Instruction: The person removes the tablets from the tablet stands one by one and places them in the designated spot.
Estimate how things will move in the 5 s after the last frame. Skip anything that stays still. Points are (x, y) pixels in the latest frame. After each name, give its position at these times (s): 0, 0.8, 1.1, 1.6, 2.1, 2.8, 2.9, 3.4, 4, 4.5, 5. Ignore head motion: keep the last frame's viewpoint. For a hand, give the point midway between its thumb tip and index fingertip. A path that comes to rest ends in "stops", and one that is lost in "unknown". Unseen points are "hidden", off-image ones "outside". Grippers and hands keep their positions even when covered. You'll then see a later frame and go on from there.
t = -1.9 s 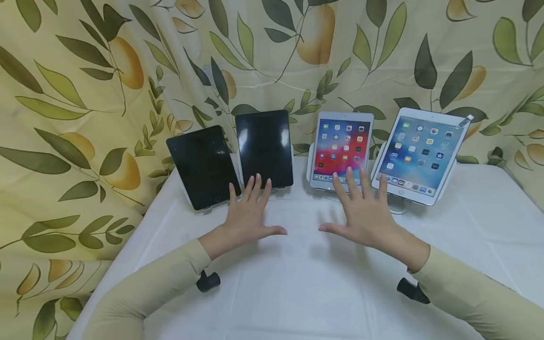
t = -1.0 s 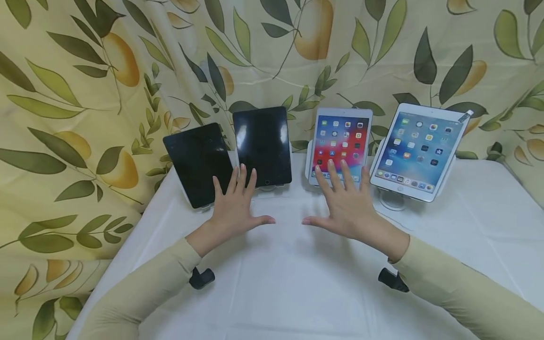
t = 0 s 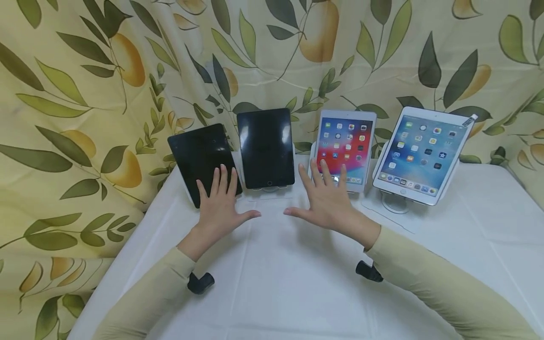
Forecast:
right hand: (301, 188) (284, 180) (275, 175) unknown

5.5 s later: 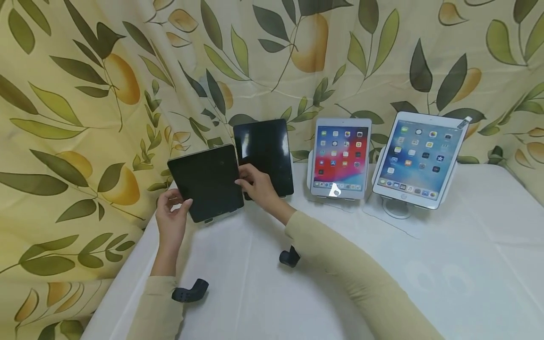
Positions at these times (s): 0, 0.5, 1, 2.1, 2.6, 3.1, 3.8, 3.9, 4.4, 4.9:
black tablet: (207, 182) (216, 189) (216, 201) (234, 238) (237, 250) (238, 260) stops
left hand: (196, 195) (202, 201) (201, 212) (216, 238) (222, 247) (224, 256) (225, 260) (223, 259) (222, 258) (224, 247)
right hand: (246, 177) (256, 185) (258, 196) (272, 231) (275, 242) (276, 253) (276, 258) (275, 258) (274, 257) (274, 250)

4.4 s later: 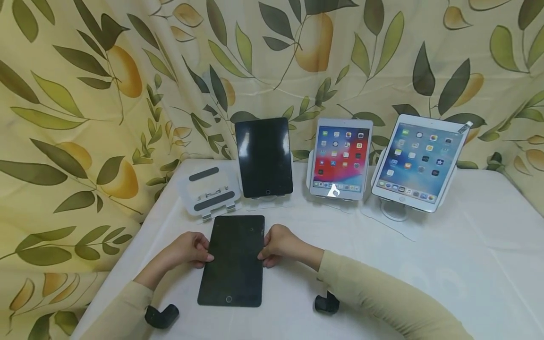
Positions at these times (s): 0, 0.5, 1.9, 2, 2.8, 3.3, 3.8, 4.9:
left hand: (220, 255) (222, 244) (246, 200) (249, 198) (251, 168) (253, 161) stops
right hand: (272, 255) (272, 248) (288, 199) (290, 196) (298, 169) (296, 157) (293, 155) (299, 157)

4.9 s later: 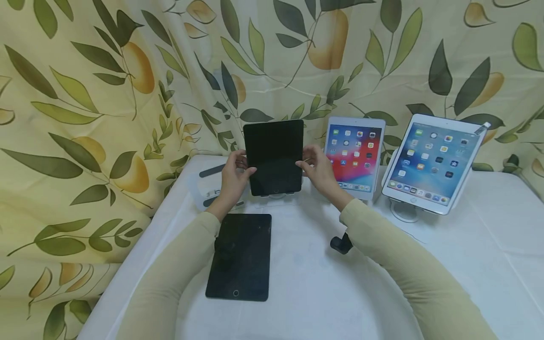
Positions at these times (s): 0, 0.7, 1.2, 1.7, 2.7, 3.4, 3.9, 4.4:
black tablet: (275, 158) (278, 155) (285, 162) (290, 173) (306, 204) (312, 229) (310, 240) (309, 248)
left hand: (261, 160) (263, 158) (269, 164) (272, 175) (285, 201) (291, 222) (291, 231) (291, 236)
right hand: (309, 156) (314, 154) (322, 161) (329, 173) (346, 203) (350, 227) (348, 239) (347, 246)

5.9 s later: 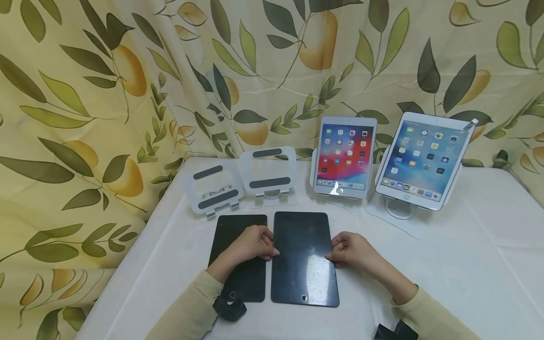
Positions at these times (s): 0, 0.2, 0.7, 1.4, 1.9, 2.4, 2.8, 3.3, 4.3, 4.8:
left hand: (286, 245) (285, 246) (284, 243) (290, 228) (300, 210) (312, 199) (317, 186) (322, 172) (333, 159) (333, 157)
right hand: (338, 252) (338, 252) (337, 251) (343, 235) (353, 214) (364, 199) (372, 186) (379, 174) (377, 160) (373, 160)

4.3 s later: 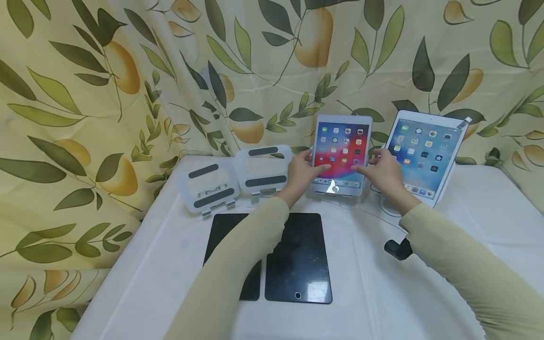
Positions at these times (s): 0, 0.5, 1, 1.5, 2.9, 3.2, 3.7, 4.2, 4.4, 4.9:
white tablet with red and blue screen: (341, 155) (342, 155) (341, 155) (343, 155) (346, 161) (350, 168) (359, 184) (373, 207) (373, 216) (372, 240)
left hand: (329, 157) (329, 155) (328, 156) (324, 155) (325, 164) (327, 171) (336, 184) (348, 205) (349, 215) (348, 236)
right hand: (372, 158) (369, 158) (372, 153) (375, 155) (384, 165) (387, 170) (396, 185) (411, 205) (413, 213) (411, 233)

